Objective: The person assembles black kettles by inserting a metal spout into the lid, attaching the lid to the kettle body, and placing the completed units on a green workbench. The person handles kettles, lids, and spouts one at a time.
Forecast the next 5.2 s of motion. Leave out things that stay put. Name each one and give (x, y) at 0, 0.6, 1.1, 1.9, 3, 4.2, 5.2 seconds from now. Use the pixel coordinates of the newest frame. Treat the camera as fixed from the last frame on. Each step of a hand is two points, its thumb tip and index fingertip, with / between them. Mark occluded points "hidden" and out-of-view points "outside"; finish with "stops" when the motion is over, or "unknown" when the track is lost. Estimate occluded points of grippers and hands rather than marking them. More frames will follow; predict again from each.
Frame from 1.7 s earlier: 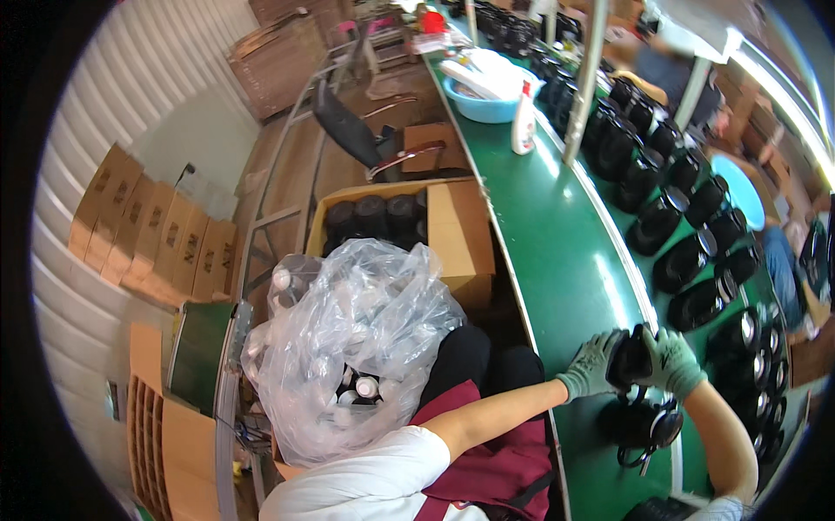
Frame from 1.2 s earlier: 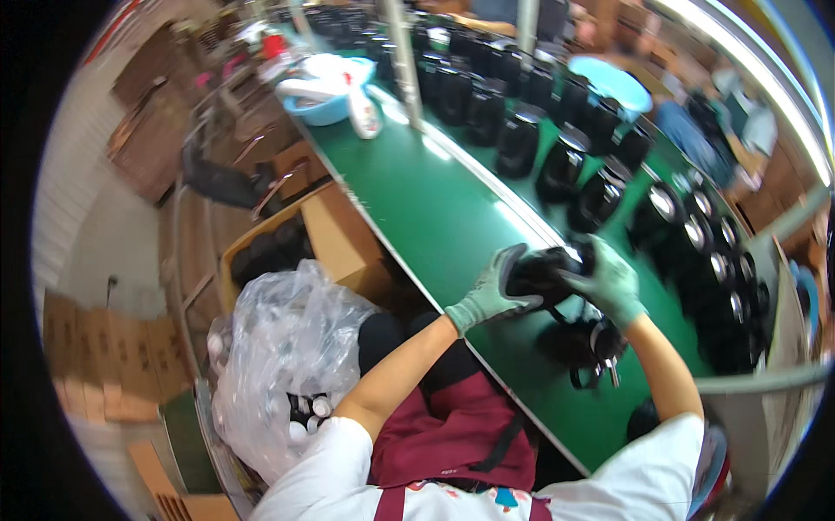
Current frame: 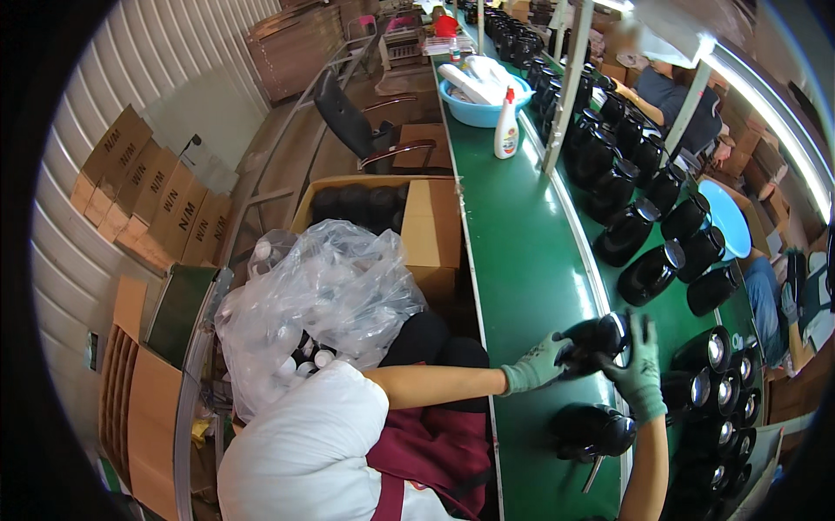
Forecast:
black lidded kettle: (594, 344) (593, 358) (591, 357) (586, 355) (591, 361) (664, 330) (665, 314)
left hand: (566, 359)/(577, 340) (578, 377)/(577, 351) (579, 377)/(579, 347) (573, 378)/(574, 348) (580, 375)/(579, 342) (538, 479)/(573, 415) (590, 451)/(604, 398)
right hand: (605, 359)/(635, 311) (595, 371)/(617, 326) (609, 378)/(603, 328) (605, 369)/(591, 327) (586, 363)/(620, 337) (677, 323)/(701, 312) (602, 460)/(615, 411)

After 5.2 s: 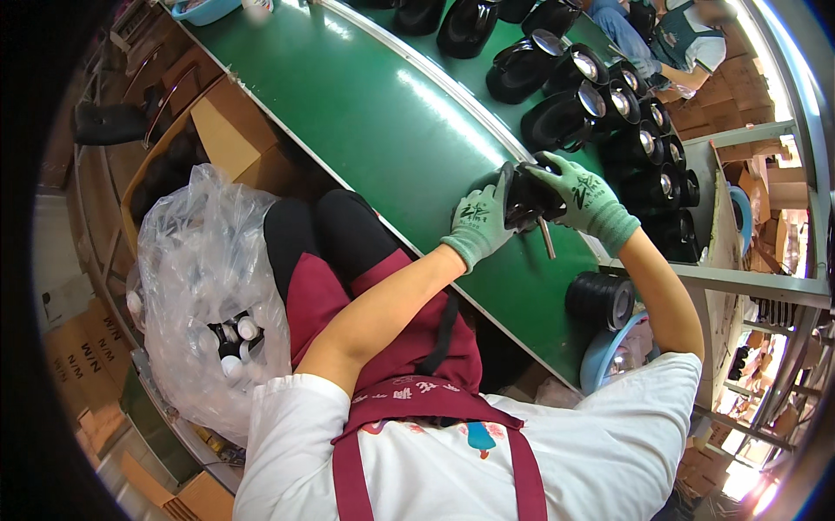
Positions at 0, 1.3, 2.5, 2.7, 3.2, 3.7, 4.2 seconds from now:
black lidded kettle: (519, 198) (523, 193) (481, 161) (463, 158) (506, 70) stops
black kettle body with silver liner: (577, 70) (577, 70) (577, 70) (577, 70) (569, 73) (596, 58) (378, 270)
left hand: (529, 218)/(505, 160) (516, 219)/(498, 163) (492, 193)/(456, 149) (453, 165)/(444, 165) (504, 96)/(488, 82) (475, 110)/(457, 79) (281, 317)/(260, 316)
right hand: (548, 220)/(526, 166) (535, 217)/(533, 155) (471, 143)/(495, 119) (570, 83)/(581, 68) (581, 98)/(578, 78) (618, 114)/(631, 98) (415, 298)/(419, 274)

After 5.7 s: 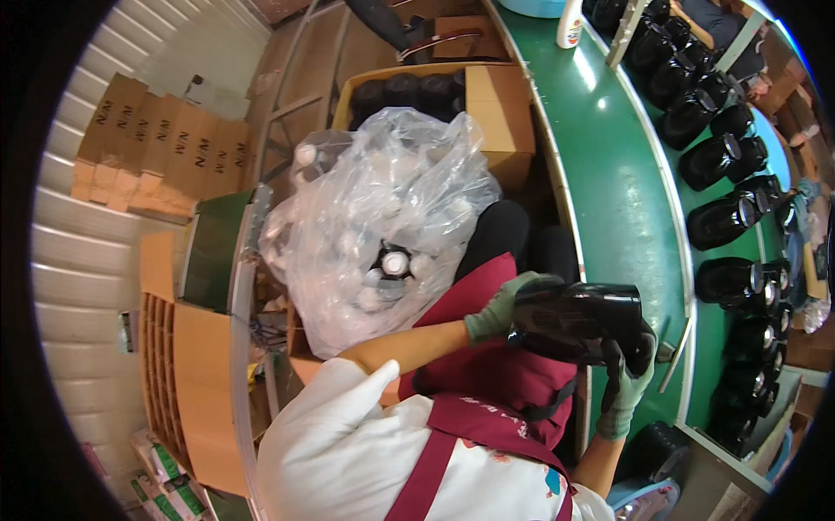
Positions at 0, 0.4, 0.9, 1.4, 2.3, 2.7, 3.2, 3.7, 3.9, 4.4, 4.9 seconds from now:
black kettle body with silver liner: (577, 322) (676, 222) (641, 173) (639, 164) stops
tall stack of black round caps: hidden hidden (462, 105) (462, 105) (472, 115) (455, 126) (440, 108) (633, 114) (642, 144) stops
black round base cap: hidden hidden hidden hidden hidden hidden (451, 84) (661, 93) (668, 116) stops
cardboard box flap: (497, 109) (497, 109) (497, 109) (495, 93) (541, 102) (493, 105) stops
left hand: (548, 313)/(557, 278) (467, 126)/(456, 104) (433, 109)/(430, 116) (466, 152)/(466, 159) (464, 152)/(460, 157) (453, 155)/(448, 157) (425, 127)/(424, 131) (590, 110)/(600, 116) (608, 126)/(599, 105) (474, 152)/(449, 149) (469, 155)/(453, 155)
right hand: (612, 345)/(634, 322) (670, 233)/(688, 221) (644, 169)/(662, 158) (464, 135)/(467, 131) (482, 133)/(480, 111) (448, 129)/(455, 104) (432, 95)/(437, 67) (625, 105)/(644, 69) (648, 138)/(670, 112) (538, 113)/(543, 80) (490, 148)/(493, 133)

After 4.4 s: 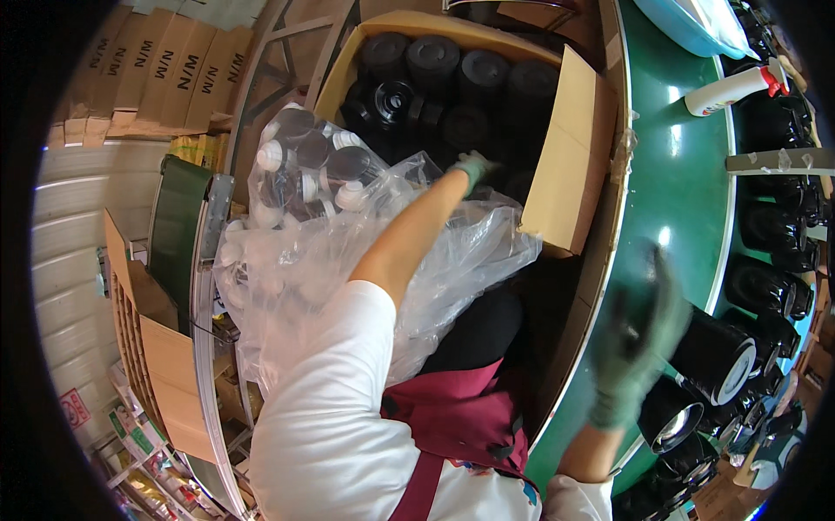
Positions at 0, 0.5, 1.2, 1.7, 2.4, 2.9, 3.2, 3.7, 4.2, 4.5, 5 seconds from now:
black kettle body with silver liner: (665, 413) (665, 413) (671, 390) (602, 488) (530, 512) (480, 424) (496, 442) (475, 508) (467, 508) (468, 519) (467, 509)
short stack of black round caps: hidden hidden (615, 369) (618, 373) (603, 423) stops
black round base cap: (735, 370) (735, 370) (735, 370) (735, 370) (735, 370) (737, 331) (745, 347) (531, 509) (522, 508) (524, 505) (524, 520)
left hand: (503, 176)/(472, 152) (496, 165)/(476, 154) (583, 384)/(636, 347) (582, 387)/(627, 386) (479, 470)/(522, 462) (474, 422)/(495, 390) (456, 431)/(483, 404) (427, 440)/(468, 443) (415, 443)/(451, 435) (436, 480)/(455, 461) (426, 430)/(453, 431)
right hand: (611, 297)/(655, 254) (521, 260)/(535, 233) (650, 399)/(679, 403) (573, 500)/(586, 505) (552, 515)/(559, 494) (720, 327)/(762, 312) (728, 341)/(770, 339) outside/(559, 491) outside/(544, 495) outside/(542, 479) outside/(562, 501)

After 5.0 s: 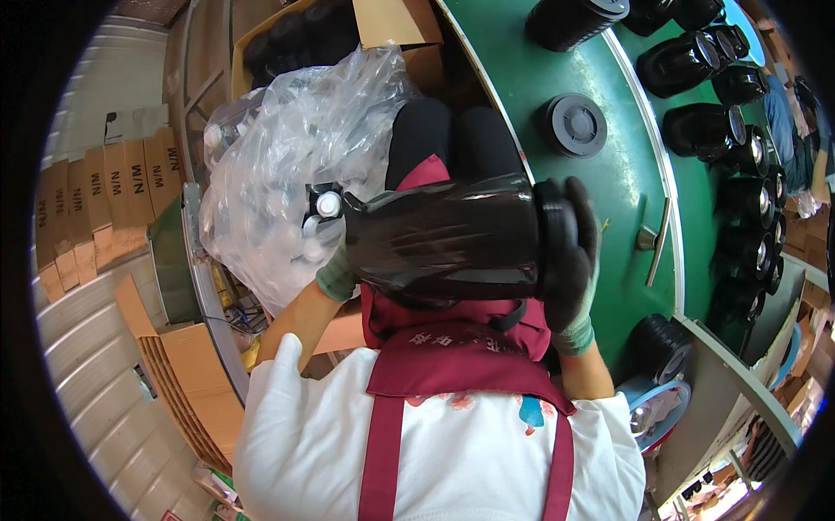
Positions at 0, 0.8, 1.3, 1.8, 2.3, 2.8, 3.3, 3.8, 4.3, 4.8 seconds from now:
black kettle body with silver liner: (446, 240) (453, 234) (452, 255) (457, 227) (460, 251) (560, 218) (490, 223) (464, 200) (499, 201) (494, 235)
black round base cap: (555, 238) (568, 228) (537, 247) (562, 207) (574, 210) (586, 214) (599, 218) (550, 214) hidden hidden
left hand: (378, 206)/(413, 202) (367, 197)/(412, 187) (369, 210)/(389, 199) (391, 212)/(403, 178) (429, 255)/(453, 195) (593, 401)/(637, 353) (411, 157)/(450, 172) (388, 138)/(419, 141) (473, 193)/(459, 146) (450, 226)/(466, 162)
right hand: (583, 248)/(573, 178) (563, 270)/(576, 161) (517, 295)/(528, 181) (560, 195)/(540, 155) (523, 226)/(516, 196) (583, 230)/(564, 198) (604, 227)/(589, 166) (526, 235)/(570, 146) (574, 195)/(539, 167) (512, 228)/(519, 192)

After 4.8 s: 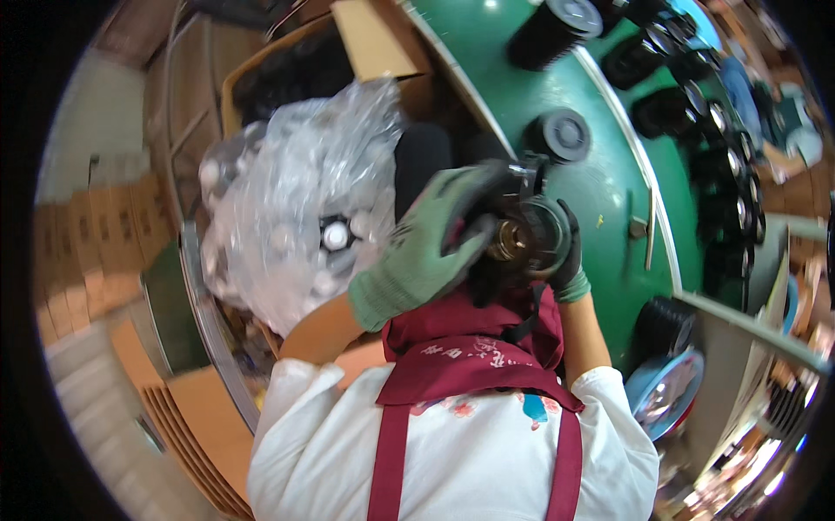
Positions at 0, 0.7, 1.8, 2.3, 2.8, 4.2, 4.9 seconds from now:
black kettle body with silver liner: (515, 234) (525, 331) (503, 267) (484, 227) (473, 237) (478, 245) (478, 245)
metal T-handle wrench: (646, 229) (646, 229) (646, 229) (646, 229) (574, 160) (447, 194) (442, 203)
black round base cap: hidden hidden (545, 261) (485, 204) (480, 216) (464, 219) (454, 232)
left hand: (487, 226)/(495, 168) (522, 376)/(545, 323) (483, 333)/(489, 314) (465, 269)/(453, 191) (459, 266)/(443, 207) (435, 219)/(425, 201) (432, 204)/(440, 177)
right hand: (524, 230)/(523, 198) (502, 288)/(484, 261) (535, 267)/(502, 242) (558, 228)/(572, 185) (594, 203)/(592, 178) (470, 117)/(458, 134) (485, 207)/(461, 206)

